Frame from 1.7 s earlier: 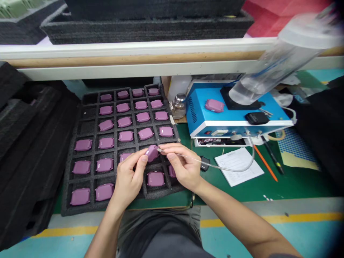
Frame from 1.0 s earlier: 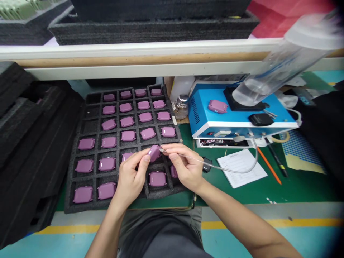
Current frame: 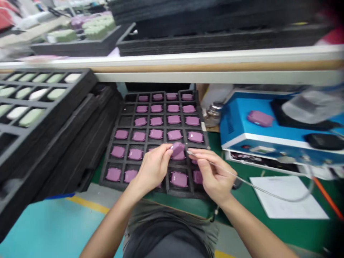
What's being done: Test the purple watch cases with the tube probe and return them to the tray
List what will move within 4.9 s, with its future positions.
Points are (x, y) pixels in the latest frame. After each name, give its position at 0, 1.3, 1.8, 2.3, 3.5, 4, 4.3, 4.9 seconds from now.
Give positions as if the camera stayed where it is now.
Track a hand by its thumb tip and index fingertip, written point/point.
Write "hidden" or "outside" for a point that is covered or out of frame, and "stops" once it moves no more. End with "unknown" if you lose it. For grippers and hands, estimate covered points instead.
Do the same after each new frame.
purple watch case: (177, 150) (125, 120) stops
clear tube probe: (234, 176) hidden (206, 175) (221, 175) (238, 170) stops
black foam tray of green watch cases: (32, 108) hidden hidden (93, 87) stops

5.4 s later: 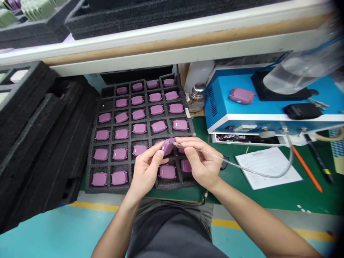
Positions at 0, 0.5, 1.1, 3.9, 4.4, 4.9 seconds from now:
purple watch case: (168, 147) (168, 147) (167, 145) (107, 107) stops
purple watch case: hidden hidden hidden (3, 177) (72, 177) (168, 144)
clear tube probe: (222, 159) (223, 160) (224, 159) hidden (215, 168) (221, 162)
black foam tray of green watch cases: (19, 90) (19, 90) hidden outside (17, 94) (17, 94)
left hand: (166, 149)/(168, 142) (166, 149)/(168, 141) (165, 148)/(166, 140) outside/(2, 172) (71, 185)/(71, 166) (168, 150)/(167, 140)

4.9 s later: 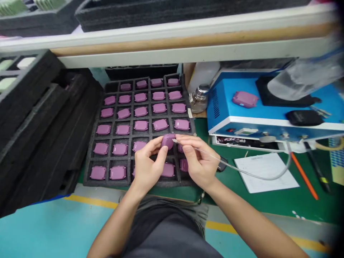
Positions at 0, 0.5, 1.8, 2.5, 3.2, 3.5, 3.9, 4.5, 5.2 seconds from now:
purple watch case: (168, 141) (159, 143) (163, 140) (163, 140) (165, 137) stops
left hand: (168, 147)/(168, 138) (161, 147)/(158, 134) (164, 143)/(159, 139) (165, 144)/(160, 140) (165, 143)/(159, 138) stops

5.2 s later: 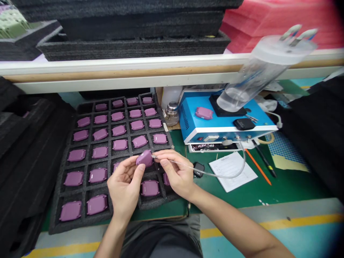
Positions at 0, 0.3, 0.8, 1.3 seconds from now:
purple watch case: (145, 158) (146, 159) (76, 114) (65, 126)
left hand: (145, 163)/(140, 158) (146, 163)/(140, 158) (79, 111)/(78, 109) (72, 161)/(71, 162)
right hand: (161, 160)/(155, 160) (162, 160)/(156, 161) (162, 166)/(158, 164) (173, 161)/(173, 151)

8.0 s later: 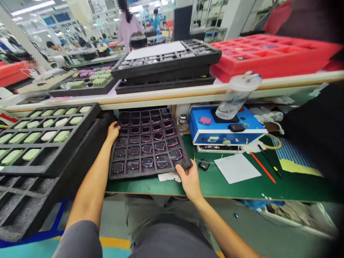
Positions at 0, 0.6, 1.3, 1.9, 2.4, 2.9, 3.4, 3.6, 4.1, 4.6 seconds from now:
purple watch case: (176, 155) (176, 150) (177, 143) stops
clear tube probe: hidden (244, 156) (236, 143) (225, 152) (213, 141) (208, 143) stops
left hand: (122, 119)/(119, 119) (182, 159)/(185, 159) (180, 144)/(175, 140) (178, 144)/(174, 140) (180, 143)/(176, 139) stops
right hand: (178, 164)/(181, 157) (251, 151)/(246, 156) (229, 141)/(234, 142) (227, 162)/(226, 150) (196, 140)/(196, 139) (189, 141)/(186, 140) stops

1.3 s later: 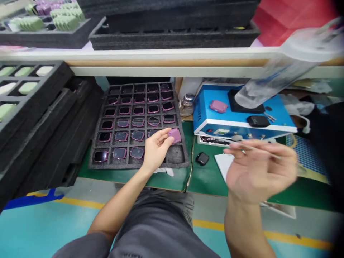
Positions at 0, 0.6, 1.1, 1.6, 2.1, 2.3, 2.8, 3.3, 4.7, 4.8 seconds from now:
clear tube probe: (266, 154) (245, 165) (230, 144) (217, 142) stops
right hand: (257, 149)/(261, 149) (245, 179)/(249, 164) (202, 138)/(202, 137) (190, 135)/(187, 133) stops

